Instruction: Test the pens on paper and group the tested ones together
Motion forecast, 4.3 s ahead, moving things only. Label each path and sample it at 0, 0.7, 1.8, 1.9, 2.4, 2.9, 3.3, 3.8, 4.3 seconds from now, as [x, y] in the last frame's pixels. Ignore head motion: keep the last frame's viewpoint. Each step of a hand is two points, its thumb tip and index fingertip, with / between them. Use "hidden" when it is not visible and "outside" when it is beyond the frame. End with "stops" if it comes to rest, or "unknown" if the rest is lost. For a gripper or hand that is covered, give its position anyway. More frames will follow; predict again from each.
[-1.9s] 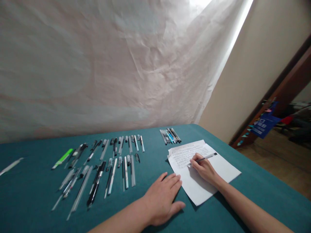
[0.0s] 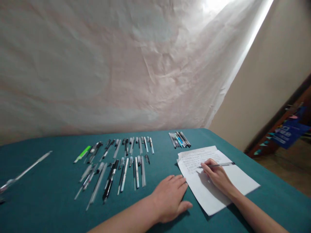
gray pen with black grip: [217, 165] [168, 163] [166, 172] [166, 172] [166, 172] [167, 174] [166, 174] [155, 156] [174, 135]
pen cap with black clip: [148, 159] hidden [148, 148] [149, 149] [151, 152] [153, 153] [154, 153] [145, 143] [168, 128]
left hand: [193, 206]/[191, 185] [149, 159]/[148, 159] [152, 147]/[152, 145] [153, 148]/[152, 146] [157, 151]/[155, 149] [159, 152]/[157, 150] [159, 153]/[157, 150] [147, 143]/[146, 141] [154, 154]/[151, 146]
right hand: [203, 165]/[204, 170] [164, 159]/[161, 158] [164, 171]/[158, 165] [164, 171]/[158, 165] [163, 171]/[156, 167] [163, 173]/[157, 171] [162, 173]/[156, 170] [165, 161]/[161, 159] [178, 142]/[179, 146]

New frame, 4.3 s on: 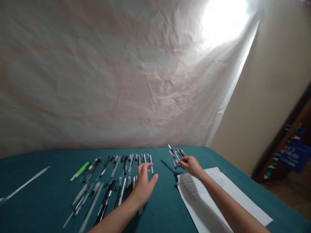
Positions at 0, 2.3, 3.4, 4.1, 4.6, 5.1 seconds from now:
gray pen with black grip: [175, 155] [185, 162] stops
frosted clear pen barrel: [140, 202] [140, 202] [149, 185] [133, 183] [115, 172] [122, 176]
thin pen refill: hidden [135, 201] [148, 187] [138, 207] [146, 181] [144, 181]
left hand: [155, 175]/[153, 166] [132, 184]/[136, 182] [134, 184]/[136, 180] [131, 177]/[131, 178] [113, 171]/[113, 171] [118, 173]/[118, 173]

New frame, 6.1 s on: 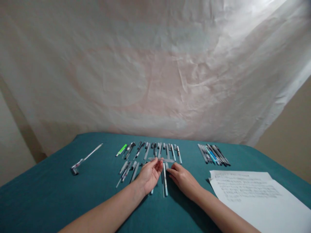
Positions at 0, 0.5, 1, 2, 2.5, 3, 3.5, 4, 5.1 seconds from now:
left hand: [157, 159]/[158, 159] [158, 161]/[158, 159] [157, 160]/[157, 159] [158, 161]/[158, 160] [159, 161]/[159, 159] [159, 160]/[160, 158] [160, 160]/[162, 158] [163, 161]/[165, 159] [162, 161]/[166, 159]
right hand: [171, 175]/[166, 173] [173, 176]/[169, 175] [178, 164]/[177, 164] [178, 166]/[177, 163] [179, 166]/[175, 165] [178, 165]/[176, 163] [179, 165]/[177, 163] [182, 162]/[179, 173] [181, 165]/[181, 176]

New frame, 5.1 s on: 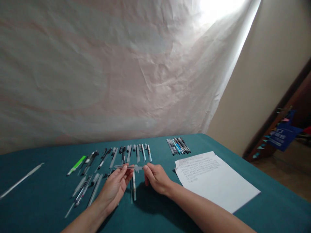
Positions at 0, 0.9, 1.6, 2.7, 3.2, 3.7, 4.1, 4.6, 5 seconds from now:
frosted clear pen barrel: [130, 168] [129, 167] [136, 187] [215, 170] stops
small black pen end plug: hidden hidden [139, 206] [227, 166] [226, 167] stops
left hand: [126, 169]/[129, 165] [127, 168]/[130, 165] [136, 175]/[137, 180] [203, 220]/[199, 194] unknown
right hand: [146, 168]/[146, 179] [145, 168]/[146, 174] [143, 174]/[133, 170] [202, 170]/[205, 175] [203, 172]/[206, 177] stops

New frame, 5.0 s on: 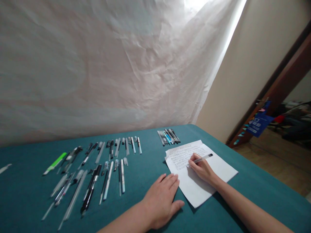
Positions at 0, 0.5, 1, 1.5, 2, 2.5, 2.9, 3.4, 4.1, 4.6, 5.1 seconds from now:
frosted clear pen barrel: [200, 159] [200, 160] [202, 159] [179, 164] [153, 165] [143, 177] [144, 171] [146, 172] [147, 174] [148, 174] [139, 152]
small black pen end plug: [211, 155] [210, 154] [214, 154] [197, 164] [169, 168] [162, 190] [162, 184] [163, 186] [163, 192] [163, 193] [160, 160]
clear pen cap: [126, 162] [126, 162] [126, 162] [127, 157] [129, 152] [130, 147] [135, 151] [137, 152] [141, 153] [142, 152] [128, 143]
right hand: [190, 161]/[193, 165] [190, 162]/[193, 165] [191, 159]/[194, 165] [172, 163]/[171, 164] [149, 159]/[149, 162] [149, 177]/[140, 168] [150, 172]/[142, 163] [151, 171]/[141, 166] [152, 172]/[142, 167] [152, 172]/[142, 166] [151, 157]/[148, 155]

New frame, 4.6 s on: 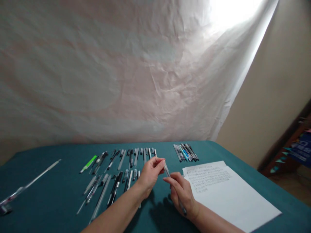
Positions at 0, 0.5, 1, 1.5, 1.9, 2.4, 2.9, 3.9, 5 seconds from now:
frosted clear pen barrel: [174, 187] [166, 164] [184, 148] [191, 150] [195, 152] [190, 157] stops
small black pen end plug: [185, 212] [181, 176] hidden hidden hidden hidden hidden hidden hidden
clear pen cap: [164, 164] [151, 154] [176, 140] hidden hidden hidden hidden hidden hidden
white pen barrel: [139, 194] [139, 194] [139, 194] [139, 194] [139, 194] [139, 194] [140, 194] [143, 176] [151, 179]
black ink pen refill: [137, 194] [137, 194] [137, 194] [137, 194] [137, 194] [137, 194] [140, 189] [145, 178] [165, 149]
left hand: [166, 161]/[165, 162] [151, 150]/[150, 150] [148, 150]/[146, 148] [150, 150]/[148, 149] [138, 161]/[138, 160] [130, 178]/[134, 177] [132, 182]/[137, 179] [144, 189]/[142, 173] [145, 197]/[152, 193]
right hand: [173, 186]/[163, 179] [172, 171]/[168, 168] [189, 152]/[190, 155] [200, 154]/[200, 156] [197, 155]/[200, 159] [143, 187]/[144, 179] [142, 192]/[142, 176] [143, 184]/[142, 184] [161, 154]/[163, 154]

